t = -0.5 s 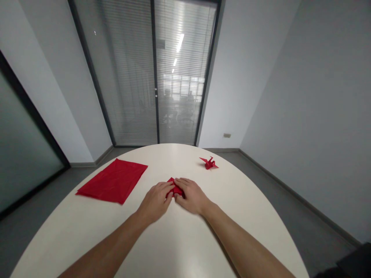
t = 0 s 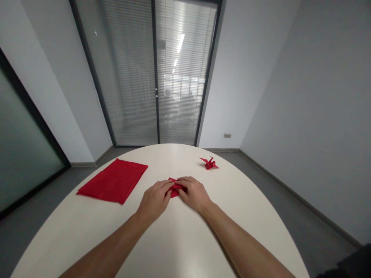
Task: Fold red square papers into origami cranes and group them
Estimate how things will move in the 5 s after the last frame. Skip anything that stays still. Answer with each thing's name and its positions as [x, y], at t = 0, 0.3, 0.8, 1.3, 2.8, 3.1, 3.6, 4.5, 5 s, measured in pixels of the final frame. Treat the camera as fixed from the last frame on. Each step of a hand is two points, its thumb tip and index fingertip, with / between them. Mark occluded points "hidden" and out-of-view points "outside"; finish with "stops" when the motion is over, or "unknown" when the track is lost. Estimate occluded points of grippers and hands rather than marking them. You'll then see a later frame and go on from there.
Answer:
partly folded red origami paper: [175, 188] [175, 189] [173, 190] [172, 197] [172, 192] [172, 192] [173, 190] [174, 188] [173, 192]
right hand: [181, 189]/[173, 184] [179, 192]/[172, 184] [177, 189]/[171, 188] [178, 189]/[171, 182] [177, 197]/[173, 180] [179, 194]/[173, 181] [178, 186]/[176, 181] [183, 187]/[178, 176] [181, 187]/[178, 171]

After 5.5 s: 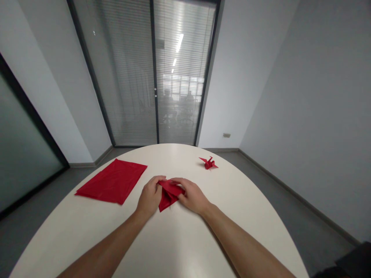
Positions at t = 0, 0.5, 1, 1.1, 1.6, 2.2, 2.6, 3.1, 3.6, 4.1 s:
partly folded red origami paper: [170, 193] [168, 192] [173, 190] [174, 190] [173, 189] [174, 188] [171, 185] [171, 186] [171, 188] [171, 189]
left hand: [158, 185]/[166, 180] [160, 183]/[164, 176] [171, 196]/[176, 185] [171, 196]/[175, 185] [167, 194]/[169, 182] [168, 195]/[172, 184] [166, 193]/[167, 181] [164, 192]/[166, 179] [163, 192]/[169, 182] [169, 197]/[172, 187]
right hand: [180, 194]/[170, 181] [171, 201]/[167, 189] [176, 195]/[174, 180] [175, 195]/[175, 179] [174, 198]/[173, 181] [173, 197]/[175, 179] [174, 196]/[168, 185] [177, 196]/[169, 184] [175, 200]/[169, 184] [177, 198]/[169, 181]

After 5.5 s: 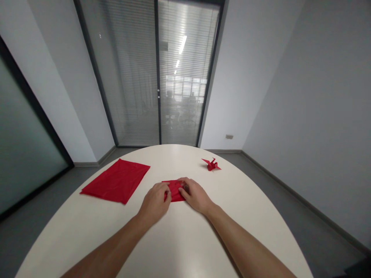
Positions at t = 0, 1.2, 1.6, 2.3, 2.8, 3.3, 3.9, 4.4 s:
left hand: [168, 191]/[170, 195] [172, 196]/[178, 191] [170, 196]/[177, 189] [170, 196]/[174, 184] [172, 199]/[177, 188] [174, 201]/[179, 191] [172, 196]/[174, 184] [172, 191]/[174, 190]
right hand: [181, 189]/[178, 182] [179, 189]/[178, 183] [176, 199]/[179, 178] [180, 192]/[176, 184] [180, 194]/[176, 184] [180, 194]/[177, 182] [183, 191]/[177, 184] [179, 191]/[176, 192]

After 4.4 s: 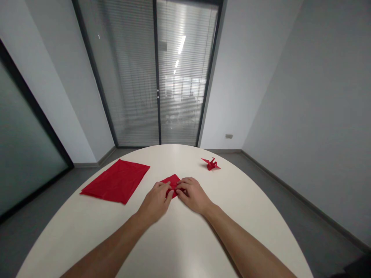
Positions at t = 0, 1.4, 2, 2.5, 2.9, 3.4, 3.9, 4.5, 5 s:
left hand: [172, 191]/[173, 190] [167, 191]/[171, 184] [167, 192]/[173, 187] [165, 193]/[175, 191] [167, 193]/[175, 190] [172, 196]/[176, 189] [173, 198]/[177, 185] [171, 195]/[174, 182] [173, 195]/[175, 180]
right hand: [178, 190]/[175, 191] [183, 189]/[176, 187] [180, 192]/[172, 190] [179, 193]/[170, 192] [178, 195]/[170, 194] [179, 196]/[173, 194] [179, 194]/[172, 184] [178, 194]/[175, 182] [179, 193]/[175, 179]

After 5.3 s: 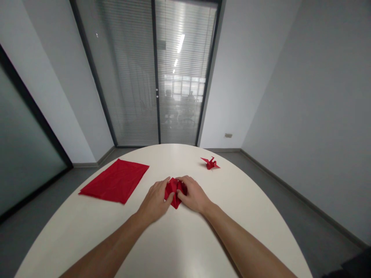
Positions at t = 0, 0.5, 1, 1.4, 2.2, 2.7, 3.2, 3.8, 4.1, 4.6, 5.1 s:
partly folded red origami paper: [175, 192] [174, 192] [174, 192] [174, 192] [178, 195] [177, 196] [176, 197] [174, 200] [175, 199] [176, 199] [173, 202]
left hand: [171, 192]/[171, 178] [168, 193]/[174, 189] [164, 185]/[167, 185] [162, 184]/[163, 183] [169, 186]/[170, 188] [167, 186]/[167, 186] [165, 186]/[163, 185] [165, 186]/[164, 182] [167, 186]/[166, 177] [167, 186]/[166, 182] [164, 187]/[162, 176]
right hand: [180, 192]/[175, 181] [180, 191]/[175, 184] [183, 185]/[178, 183] [181, 187]/[181, 183] [182, 181]/[184, 183] [181, 183]/[181, 184] [181, 183]/[180, 185] [181, 184]/[176, 183] [180, 190]/[177, 182] [180, 188]/[178, 183] [178, 190]/[174, 191]

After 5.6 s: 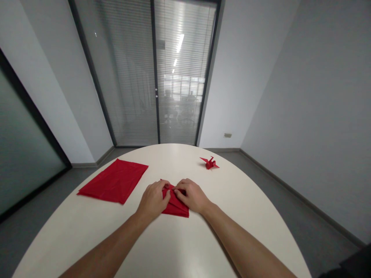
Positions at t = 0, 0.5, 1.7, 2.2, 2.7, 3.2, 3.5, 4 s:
partly folded red origami paper: [174, 202] [172, 193] [171, 186] [173, 185] [175, 183] [176, 187] stops
left hand: [167, 190]/[170, 187] [166, 191]/[169, 185] [166, 187]/[167, 183] [165, 189]/[169, 186] [166, 184]/[167, 181] [164, 180]/[162, 176] [159, 178]/[159, 174] [171, 194]/[177, 188]
right hand: [176, 191]/[173, 193] [171, 203]/[167, 192] [177, 195]/[175, 196] [181, 182]/[180, 186] [179, 182]/[178, 186] [181, 177]/[180, 179] [183, 178]/[182, 180] [185, 181]/[185, 175]

